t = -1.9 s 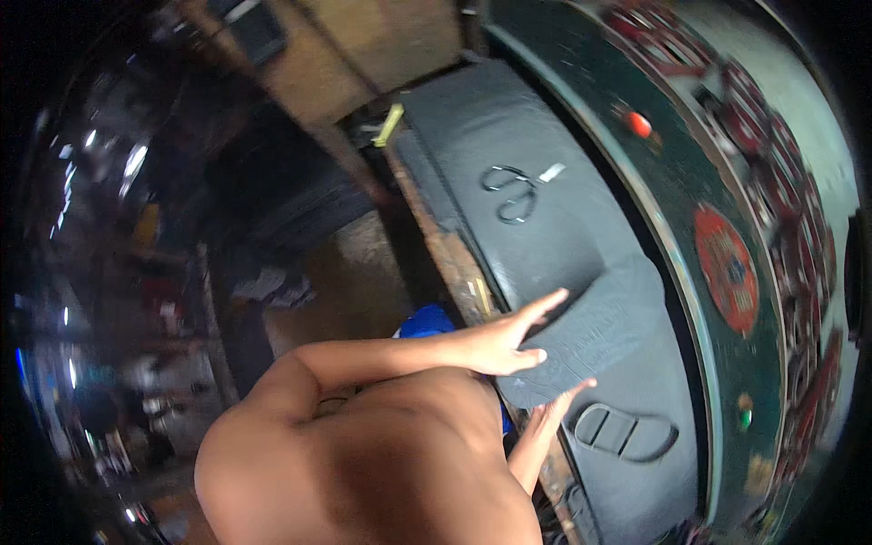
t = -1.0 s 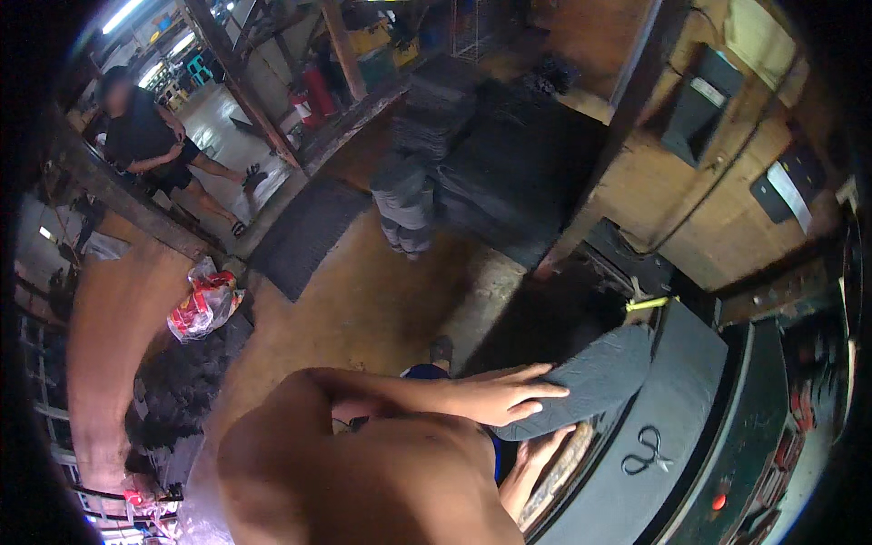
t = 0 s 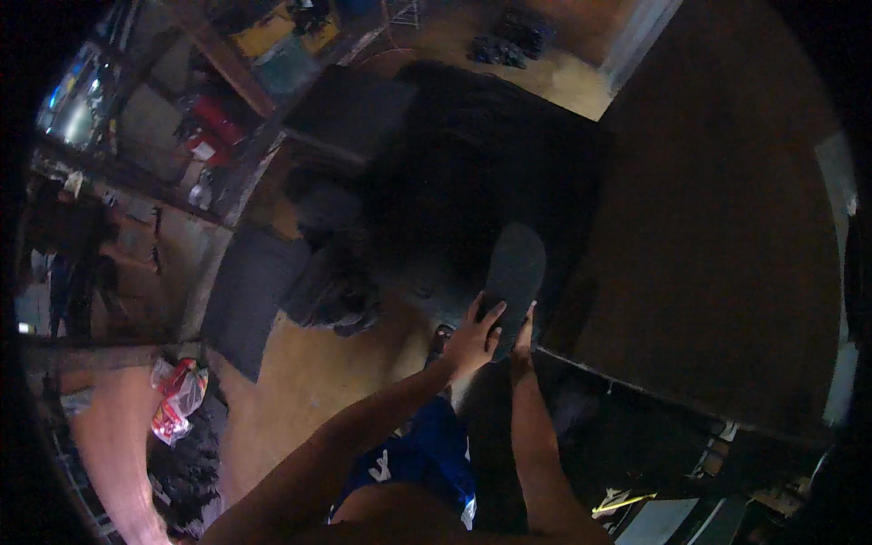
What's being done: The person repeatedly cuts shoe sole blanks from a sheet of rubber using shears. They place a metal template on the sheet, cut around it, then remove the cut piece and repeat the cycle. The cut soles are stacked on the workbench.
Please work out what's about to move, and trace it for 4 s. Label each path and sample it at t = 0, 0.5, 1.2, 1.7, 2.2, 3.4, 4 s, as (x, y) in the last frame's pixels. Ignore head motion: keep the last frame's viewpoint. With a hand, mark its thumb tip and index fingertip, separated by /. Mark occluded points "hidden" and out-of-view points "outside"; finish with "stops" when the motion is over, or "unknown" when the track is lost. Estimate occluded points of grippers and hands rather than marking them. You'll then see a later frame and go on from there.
stack of cut rubber soles: (512, 286) (508, 277) (500, 369) stops
left hand: (498, 332)/(502, 304) (491, 330)/(499, 304) (389, 435)/(388, 416) (431, 523)/(434, 511) (508, 535)/(501, 525) outside/(380, 543) outside
right hand: (534, 305)/(507, 294) (493, 354)/(490, 356) (351, 514)/(349, 509) (352, 499)/(350, 489) (409, 538)/(401, 528) outside/(283, 543) outside

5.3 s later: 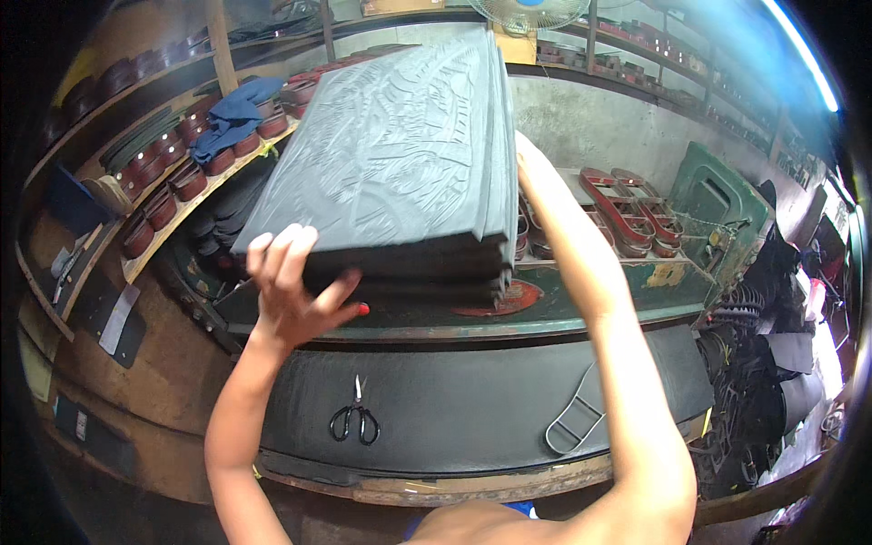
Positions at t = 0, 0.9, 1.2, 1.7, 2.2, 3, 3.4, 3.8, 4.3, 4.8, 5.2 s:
stack of grey rubber sheets: (395, 170) (430, 188) (425, 218) stops
single grey rubber sheet: (395, 143) (427, 162) (435, 163) (435, 163) (435, 163) (448, 154) (496, 463) (498, 466) (469, 433) (469, 418) (470, 403)
sole-shaped metal cutting die: (579, 413) (581, 403) (590, 394) (602, 259) (568, 205) stops
left hand: (349, 301)/(345, 272) (411, 247)/(409, 182) (385, 264)/(373, 199) (319, 404)/(293, 354) (376, 399)/(363, 343) (472, 201)/(483, 187) (356, 441)/(367, 435) (421, 462)/(423, 446) (400, 399)/(389, 377) (407, 452)/(407, 445) (400, 447)/(402, 442)
right hand: (487, 110)/(462, 119) (533, 457)/(571, 428) (570, 462)/(586, 423) (608, 327)/(607, 280) (577, 246)/(569, 208) (561, 435)/(563, 417) (592, 431)/(551, 417) (589, 461)/(558, 452) (526, 475)/(515, 471) (518, 468)/(514, 462) (536, 444)/(538, 443)

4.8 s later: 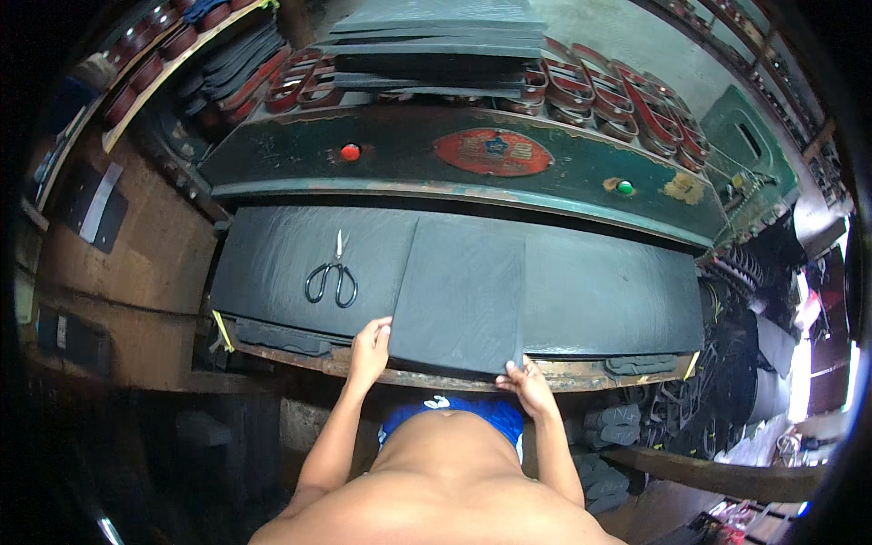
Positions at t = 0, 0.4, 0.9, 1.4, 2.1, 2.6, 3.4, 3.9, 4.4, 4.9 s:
single grey rubber sheet: (461, 297) (472, 282) stops
sole-shaped metal cutting die: (565, 75) (565, 75) (565, 75) (568, 77) (502, 269) (499, 278) stops
left hand: (388, 328)/(389, 321) (381, 322)/(384, 317) (492, 168)/(504, 164) (597, 134)/(572, 91) (516, 344)/(507, 310) (480, 298)/(466, 279) (483, 319)/(468, 283) (487, 316)/(478, 324) (479, 284)/(477, 267) (478, 284)/(481, 279)
right hand: (507, 364)/(503, 357) (529, 341)/(530, 340) (520, 356)/(530, 347) (500, 387)/(508, 376) (517, 387)/(516, 381) (515, 337)/(523, 276) (517, 347)/(522, 280) (522, 346)/(524, 293) (529, 327)/(530, 283) (525, 327)/(517, 323)

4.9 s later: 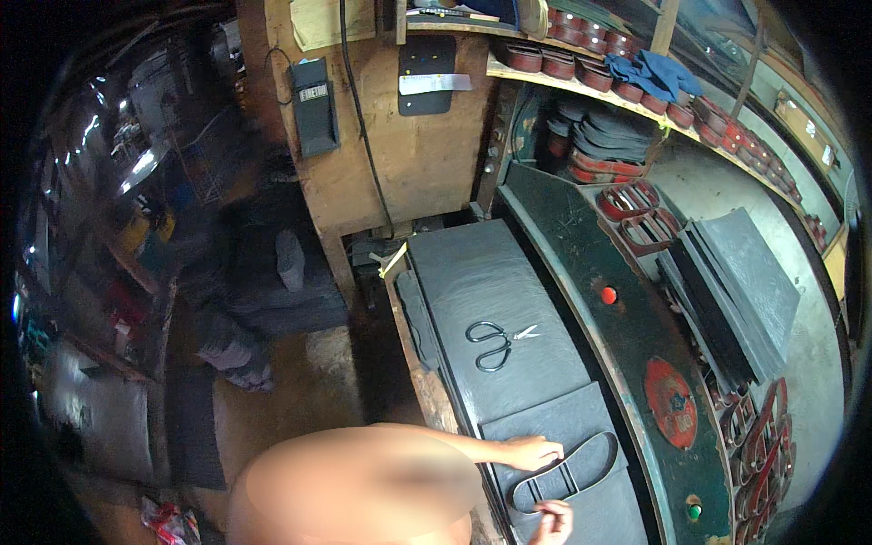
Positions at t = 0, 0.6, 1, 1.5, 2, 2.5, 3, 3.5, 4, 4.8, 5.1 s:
left hand: (555, 458)/(560, 458) (559, 461)/(562, 461) (561, 461)/(563, 463) (564, 466)/(573, 465) (562, 463)/(573, 461) (558, 455)/(566, 452) (555, 453)/(560, 451) (556, 453)/(562, 450) (555, 452)/(560, 450) (497, 473)/(543, 457) (496, 474)/(542, 458)
right hand: (542, 515)/(542, 507) (431, 500)/(432, 494) (424, 491)/(428, 480) (416, 491)/(426, 479) (469, 517)/(477, 507) (522, 530)/(532, 519) (525, 538)/(532, 529) (543, 530)/(551, 522) (543, 515)/(550, 508) (503, 513)/(563, 494) (503, 514)/(562, 495)

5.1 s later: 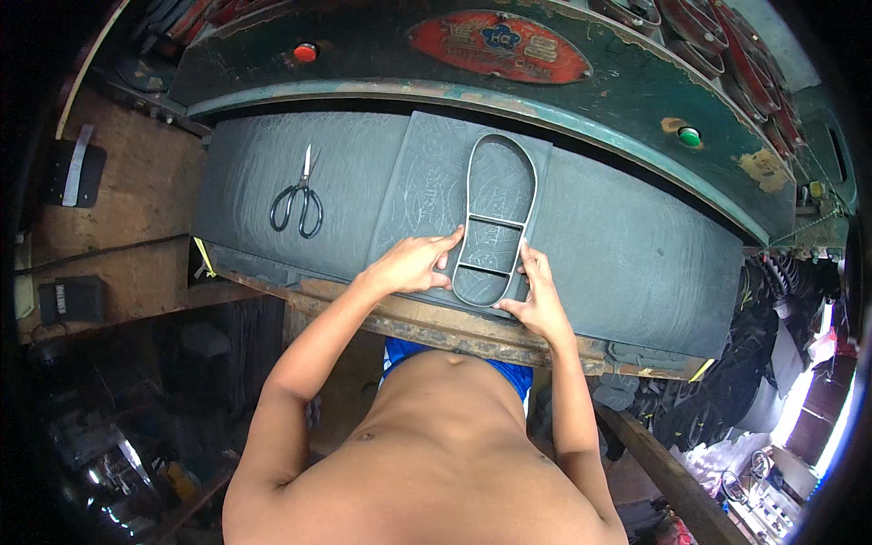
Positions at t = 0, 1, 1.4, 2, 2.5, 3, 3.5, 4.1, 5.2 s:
right hand: (496, 312)/(523, 239) (531, 262)/(530, 242) (530, 259)/(529, 241) stops

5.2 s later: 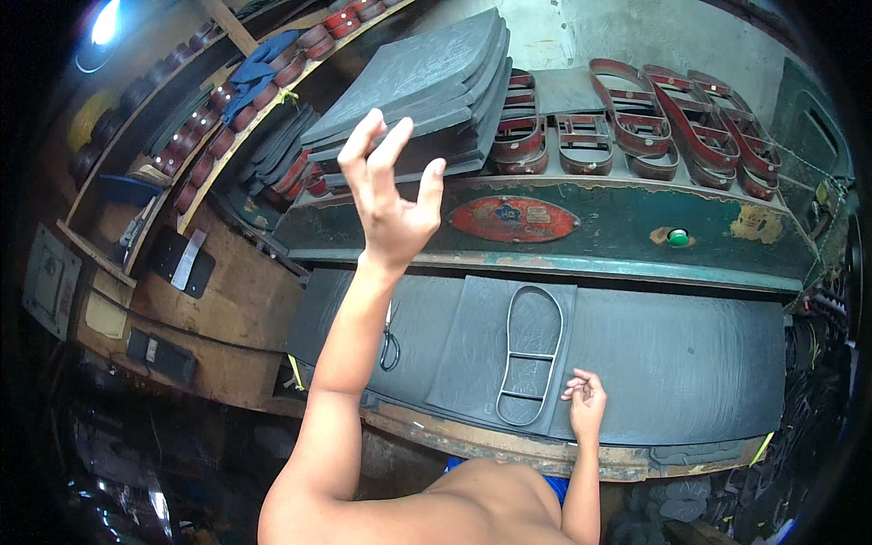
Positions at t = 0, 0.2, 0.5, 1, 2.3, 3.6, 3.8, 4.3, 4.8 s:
left hand: (438, 167)/(411, 126) (493, 262)/(497, 249) (505, 309)/(516, 289) (424, 133)/(452, 93) (454, 177)/(466, 132) (514, 316)/(516, 303) (495, 367)/(508, 338) (499, 417)/(510, 366) (497, 415)/(510, 367)
right hand: (576, 385)/(573, 371) (576, 385)/(572, 372) (575, 383)/(572, 371) (574, 384)/(571, 370) (574, 385)/(569, 371) (574, 384)/(570, 370) (570, 388)/(570, 368) (544, 427)/(559, 367) (546, 428)/(558, 375)

